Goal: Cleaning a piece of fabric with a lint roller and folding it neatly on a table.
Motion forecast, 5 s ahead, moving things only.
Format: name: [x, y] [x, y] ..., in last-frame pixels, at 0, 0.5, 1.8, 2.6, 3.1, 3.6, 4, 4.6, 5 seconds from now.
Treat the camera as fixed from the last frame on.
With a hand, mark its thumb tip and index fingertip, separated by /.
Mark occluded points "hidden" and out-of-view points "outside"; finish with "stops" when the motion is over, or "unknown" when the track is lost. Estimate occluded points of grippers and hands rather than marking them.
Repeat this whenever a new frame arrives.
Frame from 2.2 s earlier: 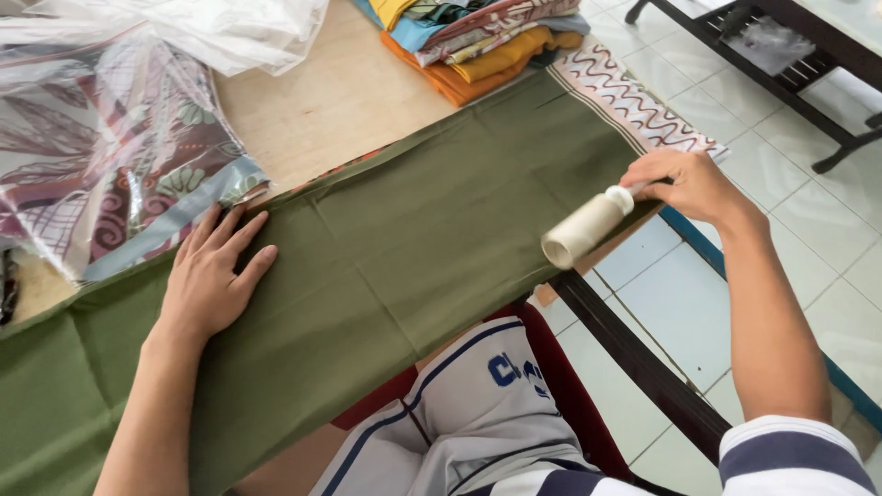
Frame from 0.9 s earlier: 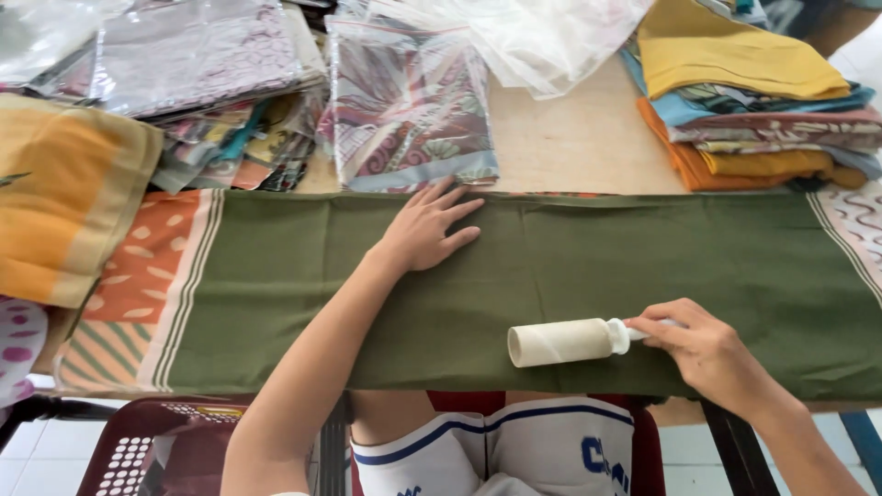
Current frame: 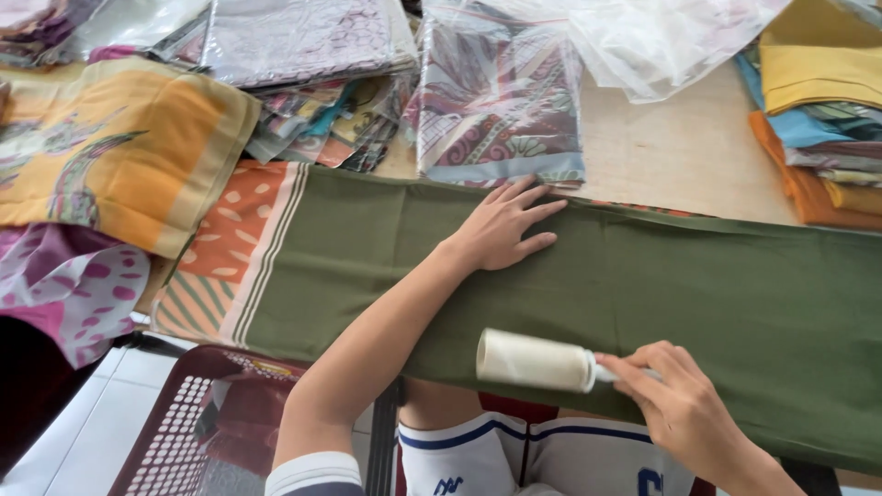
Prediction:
white-handled lint roller: [551, 365] [451, 336] [199, 341] [262, 354] [195, 379] [129, 295] [135, 255] [179, 200] [207, 172]
left hand: [554, 236]/[565, 201] [304, 226]/[285, 172] [240, 244]/[231, 203] [169, 405]/[134, 337] [235, 406]/[233, 389] [118, 339]/[98, 333] [134, 291]/[123, 291] [173, 232]/[154, 224] [204, 202]/[193, 201]
right hand: [623, 384]/[604, 355] [527, 354]/[502, 331] [263, 338]/[243, 332] [303, 418]/[301, 392] [275, 482]/[251, 431] [506, 336]/[520, 282] [494, 342]/[494, 294] [493, 345]/[490, 301] [494, 346]/[489, 305]

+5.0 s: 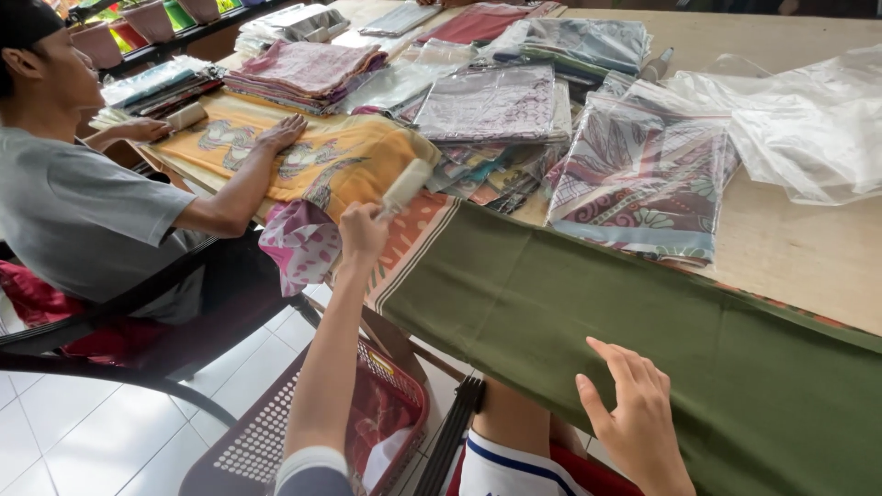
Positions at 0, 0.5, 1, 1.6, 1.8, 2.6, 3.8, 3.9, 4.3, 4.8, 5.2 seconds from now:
white-handled lint roller: [400, 193] [380, 212] [372, 248] [348, 274] [337, 269] [389, 219] [431, 177] [421, 200] [440, 184] [442, 181] [462, 187]
left hand: [391, 213]/[384, 210] [372, 237]/[366, 229] [360, 276]/[351, 263] [338, 311]/[327, 302] [330, 306]/[317, 296] [376, 243]/[371, 233] [371, 181]/[366, 180] stops
right hand: [584, 381]/[589, 344] [587, 377]/[590, 343] [588, 378]/[589, 347] [589, 385]/[589, 356] [583, 386]/[583, 359] [580, 387]/[575, 368] [467, 204]/[471, 190] [460, 215]/[455, 202] [477, 209]/[472, 196] [478, 209]/[474, 195] [499, 218]/[494, 203]

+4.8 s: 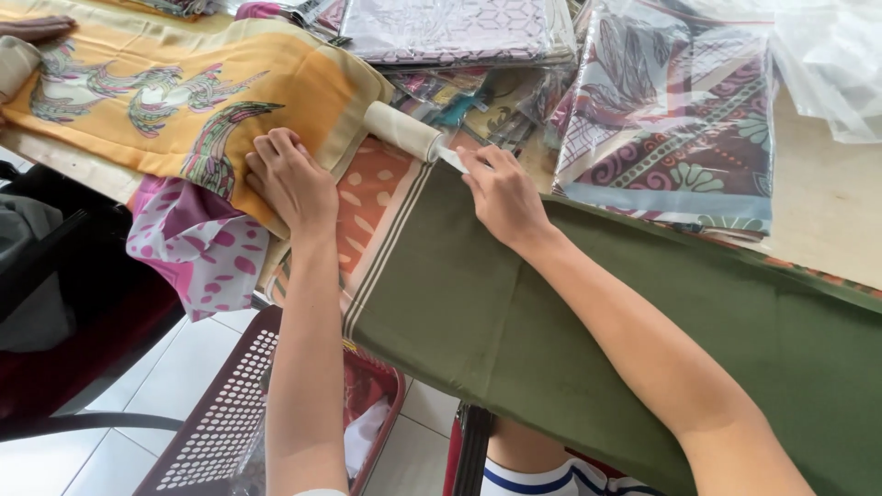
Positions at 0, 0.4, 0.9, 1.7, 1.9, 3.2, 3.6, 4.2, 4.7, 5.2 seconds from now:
white-handled lint roller: [412, 136] [443, 145] [481, 201] [588, 236] [602, 235] [840, 305] outside outside outside outside
left hand: [298, 147]/[294, 145] [302, 146]/[296, 147] [326, 148]/[297, 147] [391, 150]/[371, 166] [386, 151]/[368, 162] [335, 158]/[334, 163] unknown
right hand: [467, 175]/[459, 155] [497, 188]/[489, 165] [552, 229]/[539, 207] [672, 262]/[663, 237] [689, 267]/[675, 244] outside outside outside outside outside

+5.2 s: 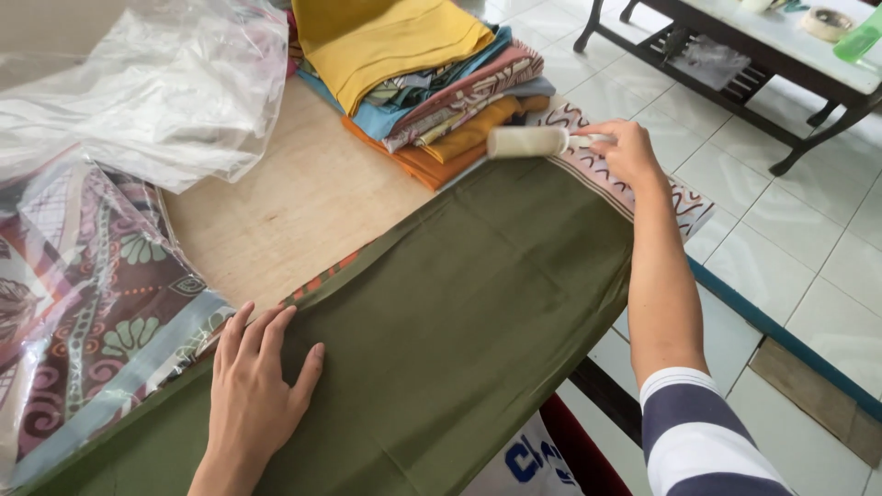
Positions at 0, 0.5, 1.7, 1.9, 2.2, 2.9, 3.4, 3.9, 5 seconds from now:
white-handled lint roller: [537, 142] [589, 110] [540, 134] [532, 137] [487, 174] [368, 264] [601, 128] [602, 133] [681, 174]
left hand: [317, 350]/[289, 311] [319, 349]/[291, 312] [323, 347]/[298, 346] [332, 348]/[311, 368] [332, 349]/[312, 384] [341, 371]/[323, 385] [327, 336]/[306, 366] [326, 339]/[298, 378] [321, 340]/[295, 377]
right hand: [593, 147]/[575, 133] [641, 142]/[629, 122] unknown

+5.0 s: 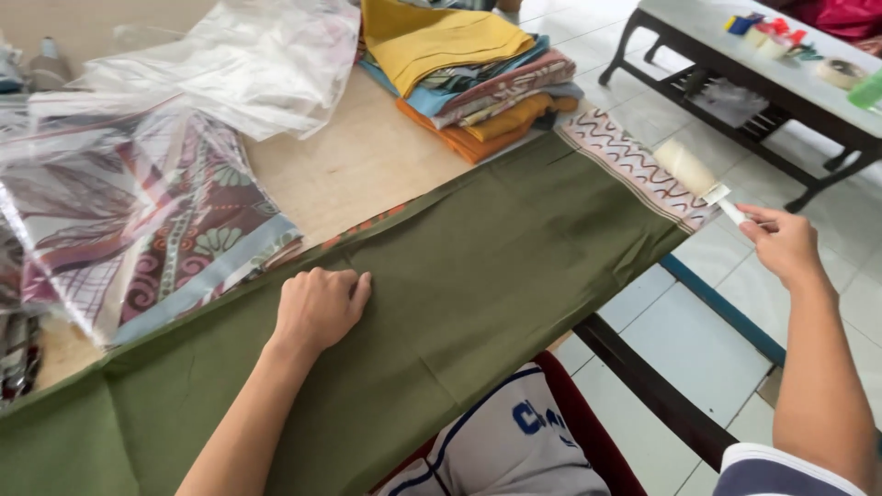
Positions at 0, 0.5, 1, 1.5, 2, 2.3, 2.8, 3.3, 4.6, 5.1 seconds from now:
white-handled lint roller: [692, 175] [669, 156] [648, 139] [629, 124] [642, 128] [681, 156] [721, 185] [654, 154] [572, 234] [505, 280]
left hand: [364, 278]/[338, 308] [364, 288]/[351, 307] [364, 284]/[344, 306] [376, 276]/[349, 305] [373, 277]/[346, 307] [371, 275]/[342, 306] [368, 278]/[342, 311] [364, 272]/[341, 301] [437, 312]/[403, 238] [460, 297]/[433, 223]

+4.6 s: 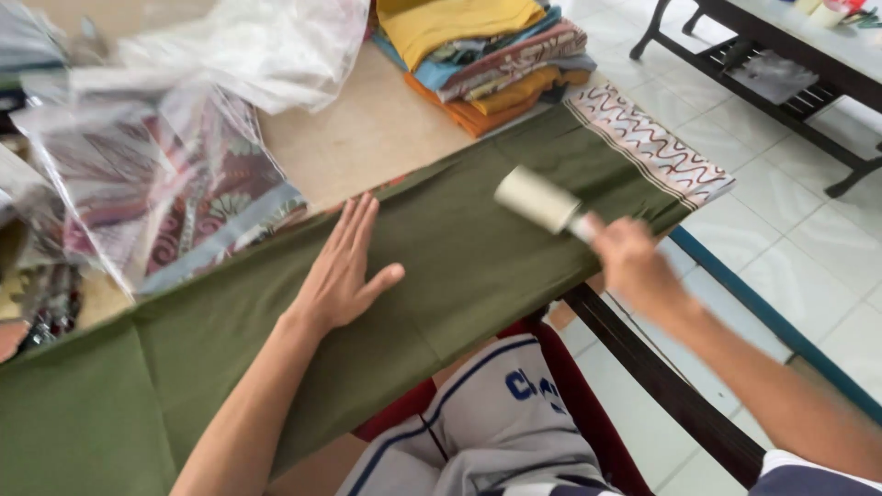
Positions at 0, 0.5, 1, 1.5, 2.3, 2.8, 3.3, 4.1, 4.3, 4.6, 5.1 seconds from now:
white-handled lint roller: [549, 207] [473, 248] [706, 163] [495, 283] [400, 256] [169, 130] [158, 132] [169, 141] stops
olive green fabric with patterned ends: [400, 296] [400, 296] [400, 296] [400, 296] [400, 296] [400, 296] [400, 296] [390, 288] [409, 284] [409, 279] [411, 291]
left hand: [407, 274]/[379, 205] [417, 257]/[398, 190] [428, 280]/[404, 223] [423, 259]/[413, 202] [339, 247]/[314, 205] [144, 326]/[95, 321] [132, 325]/[93, 321] [133, 323]/[112, 324] [143, 310]/[119, 334] [142, 305]/[114, 343] [139, 305]/[106, 344]
right hand: [599, 250]/[588, 225] [556, 274]/[541, 270] [727, 224]/[723, 196] [568, 318]/[539, 293] [465, 274]/[435, 254] [232, 176]/[199, 154] [219, 172]/[191, 143] [385, 193]/[370, 166] [433, 176]/[429, 159] [442, 183]/[447, 170] [437, 180]/[448, 171]

